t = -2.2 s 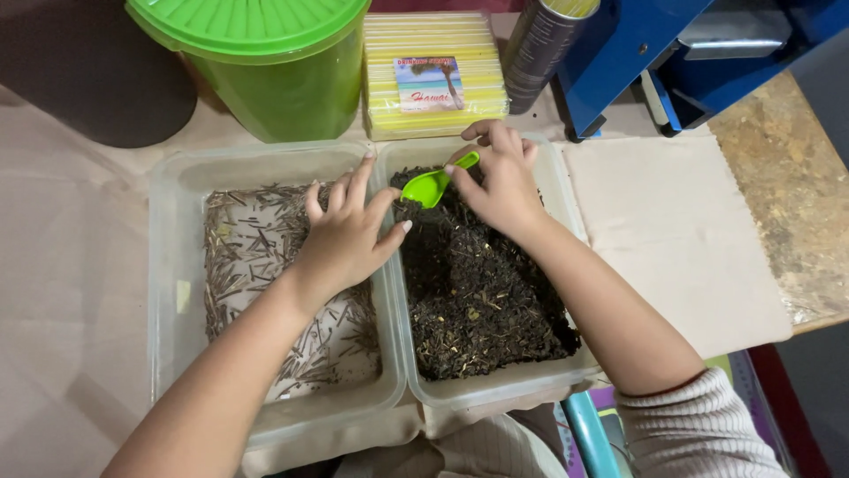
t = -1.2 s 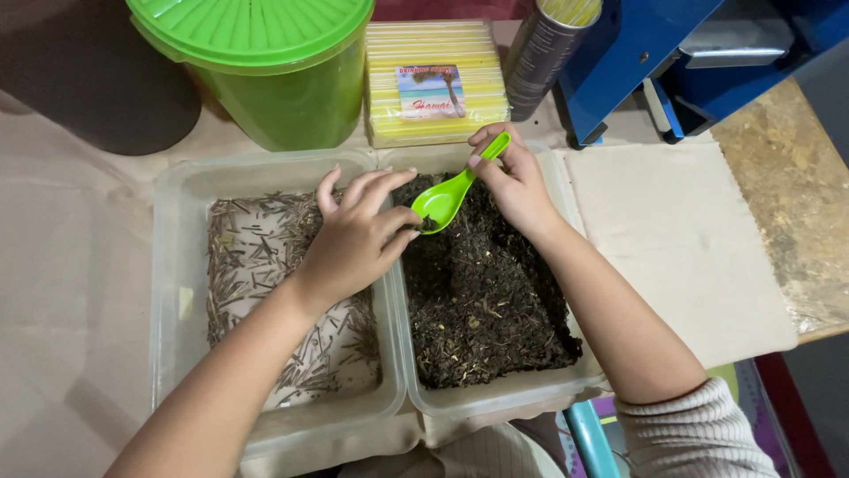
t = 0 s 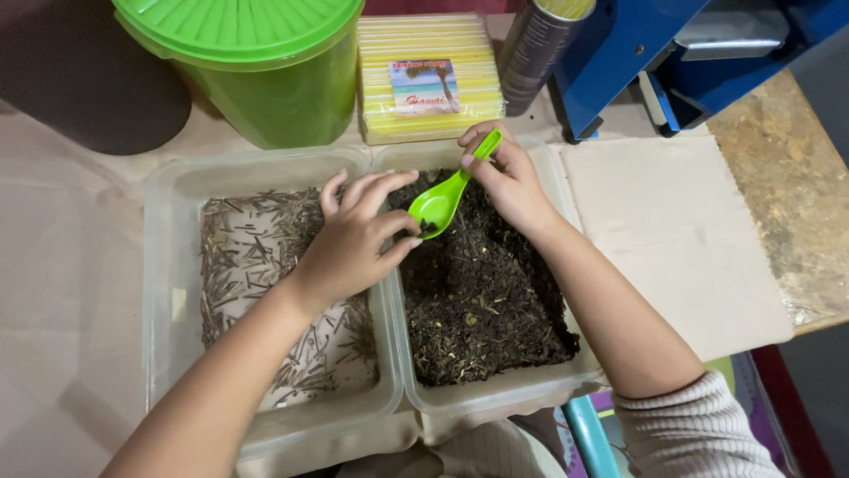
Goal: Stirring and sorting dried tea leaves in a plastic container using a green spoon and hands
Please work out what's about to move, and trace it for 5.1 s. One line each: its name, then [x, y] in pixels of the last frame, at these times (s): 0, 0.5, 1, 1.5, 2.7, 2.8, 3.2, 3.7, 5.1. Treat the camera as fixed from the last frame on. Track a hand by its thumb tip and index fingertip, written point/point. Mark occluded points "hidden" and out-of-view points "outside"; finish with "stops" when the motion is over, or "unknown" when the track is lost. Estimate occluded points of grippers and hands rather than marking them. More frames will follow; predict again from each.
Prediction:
green plastic spoon: [450, 190] [452, 188] [451, 190] [451, 190] [443, 168] [444, 167] [445, 173] [474, 232] [446, 179]
left hand: [415, 239]/[417, 235] [426, 261]/[429, 233] [417, 244]/[424, 231] [420, 237]/[425, 234] [343, 207]/[349, 188] [355, 208]/[359, 184] [391, 218]/[396, 206] [408, 235]/[408, 221] [406, 236]/[404, 221]
right hand: [466, 158]/[464, 165] [466, 156]/[467, 162] [466, 159]/[464, 166] [463, 160]/[464, 166] [444, 170]/[448, 166] [451, 167]/[456, 163] [458, 179]/[456, 168] [473, 221]/[469, 220] [463, 180]/[466, 172]

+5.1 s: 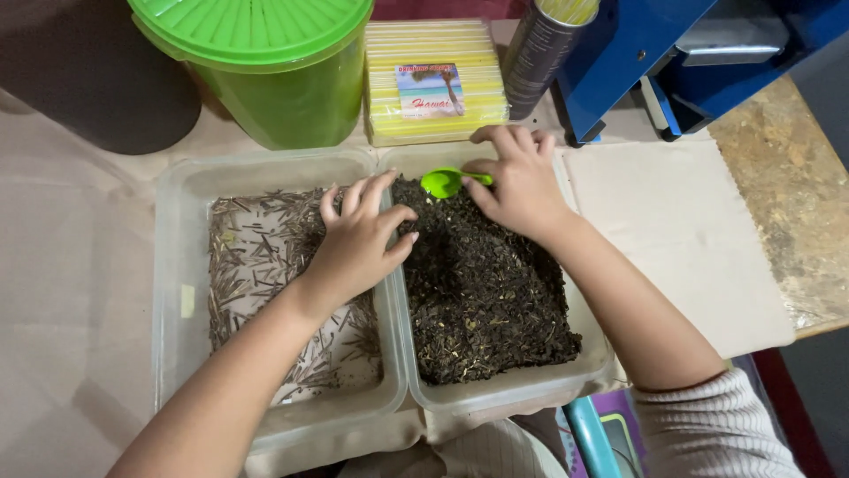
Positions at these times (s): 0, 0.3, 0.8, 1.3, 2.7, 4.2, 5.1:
green plastic spoon: [452, 181] [456, 173] [465, 206] [473, 206] [470, 223] [484, 231] [465, 223]
left hand: [413, 236]/[412, 222] [413, 237]/[413, 224] [414, 236]/[416, 220] [422, 238]/[426, 223] [430, 278]/[446, 267] [368, 230]/[362, 231] [404, 237]/[392, 209]
right hand: [469, 182]/[472, 174] [470, 184]/[469, 170] [479, 201]/[473, 195] [484, 182]/[484, 187] [474, 200]/[472, 206] [492, 231]/[503, 225] [483, 226]/[482, 220]

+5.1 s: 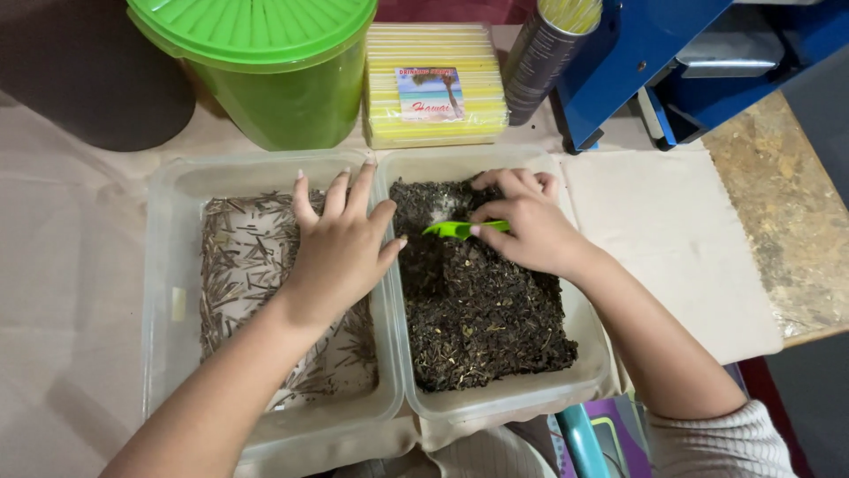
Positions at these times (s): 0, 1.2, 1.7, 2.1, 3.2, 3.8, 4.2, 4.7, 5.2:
green plastic spoon: [462, 230] [487, 210] [481, 217] [479, 222] [459, 234] [488, 270] [524, 179] [490, 193] [514, 231]
left hand: [401, 243]/[389, 215] [427, 272]/[447, 252] [432, 272]/[450, 259] [434, 283]/[452, 256] [418, 244]/[395, 200] [412, 245]/[397, 203] stops
right hand: [480, 232]/[478, 227] [501, 185]/[505, 187] [493, 191]/[495, 197] [493, 194]/[493, 199] [477, 236]/[480, 228] [504, 258]/[499, 254] [545, 190]/[556, 183] [506, 207]/[516, 200] [523, 233]/[536, 234]

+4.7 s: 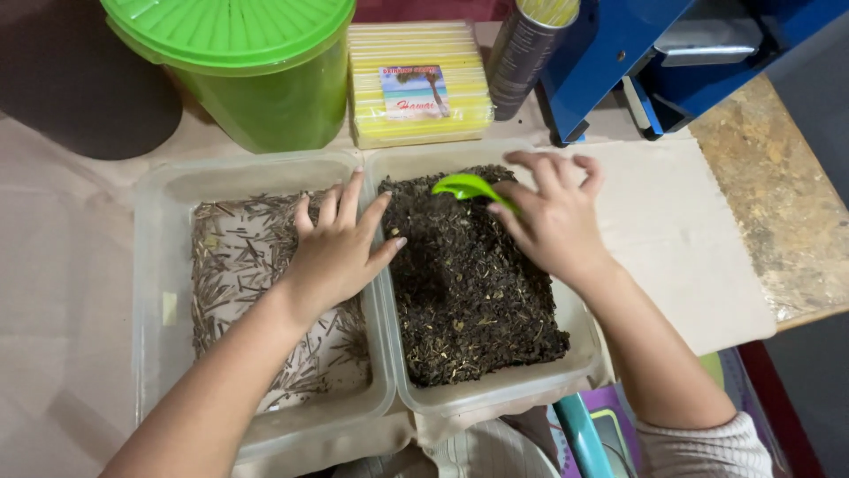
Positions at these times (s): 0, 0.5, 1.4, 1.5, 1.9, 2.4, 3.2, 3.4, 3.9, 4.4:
green plastic spoon: [475, 187] [501, 224] [490, 173] [490, 169] [499, 164] [530, 223] [491, 223] [490, 213] [465, 241] [505, 213]
left hand: [398, 243]/[383, 202] [397, 243]/[384, 202] [401, 246]/[404, 212] [402, 245]/[403, 212] [401, 246]/[402, 215] stops
right hand: [491, 200]/[501, 193] [510, 226]/[523, 227] [504, 189]/[514, 181] [506, 185]/[513, 178] [520, 178]/[523, 168] [543, 227]/[566, 237] [511, 230]/[506, 226] [510, 224]/[504, 214] [487, 242]/[490, 244] [529, 214]/[538, 216]

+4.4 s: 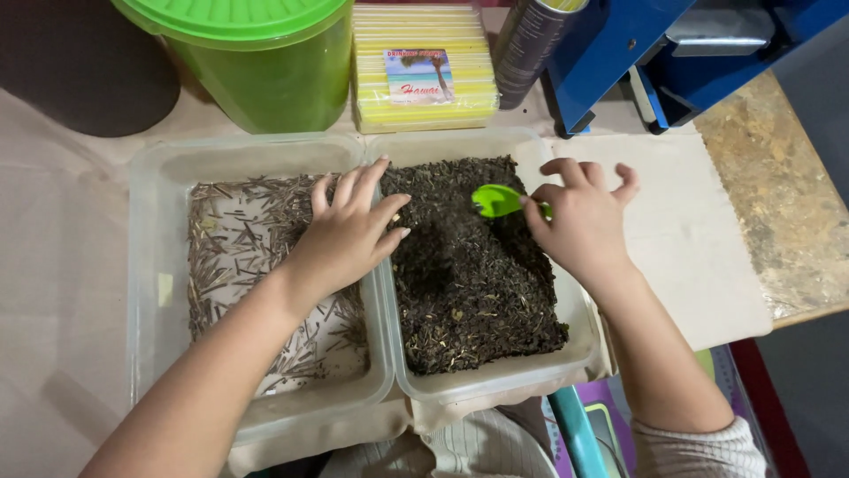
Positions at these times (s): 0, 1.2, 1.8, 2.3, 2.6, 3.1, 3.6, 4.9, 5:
green plastic spoon: [507, 202] [515, 235] [528, 250] [486, 298] [504, 257] [496, 239] [516, 283] [505, 258] [506, 253]
left hand: [399, 234]/[403, 205] [399, 233]/[402, 206] [401, 233]/[401, 207] [400, 234]/[401, 208] [399, 233]/[403, 208] [399, 234]/[401, 208] [400, 234]/[402, 210] [451, 287]/[465, 275] [450, 291]/[458, 282]
right hand: [532, 203]/[540, 206] [540, 227]/[555, 227] [544, 237]/[562, 223] [496, 285]/[503, 277] [519, 246]/[537, 247] [515, 225]/[536, 229] [519, 259]/[528, 264] [519, 233]/[537, 248] [518, 226]/[540, 242]

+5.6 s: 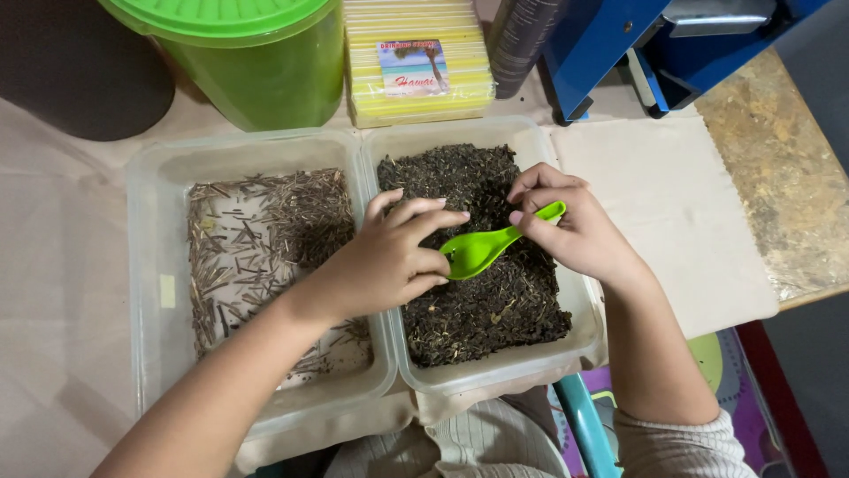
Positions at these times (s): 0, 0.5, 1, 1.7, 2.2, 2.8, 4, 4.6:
green plastic spoon: [496, 243] [507, 221] [529, 264] [515, 264] [518, 260] [503, 242] [499, 238] [497, 235]
left hand: [442, 280]/[443, 277] [398, 207]/[392, 207] [415, 226]/[381, 175] [412, 238]/[382, 181] [405, 237]/[414, 200] [448, 280]/[452, 271] [447, 240]/[443, 245] [351, 230]/[349, 227]
right hand: [511, 217]/[531, 232] [522, 221]/[555, 230] [531, 248]/[553, 255] [521, 248]/[540, 250] [532, 236]/[550, 247] [520, 216]/[540, 234] [521, 211]/[538, 233] [518, 209]/[535, 228]

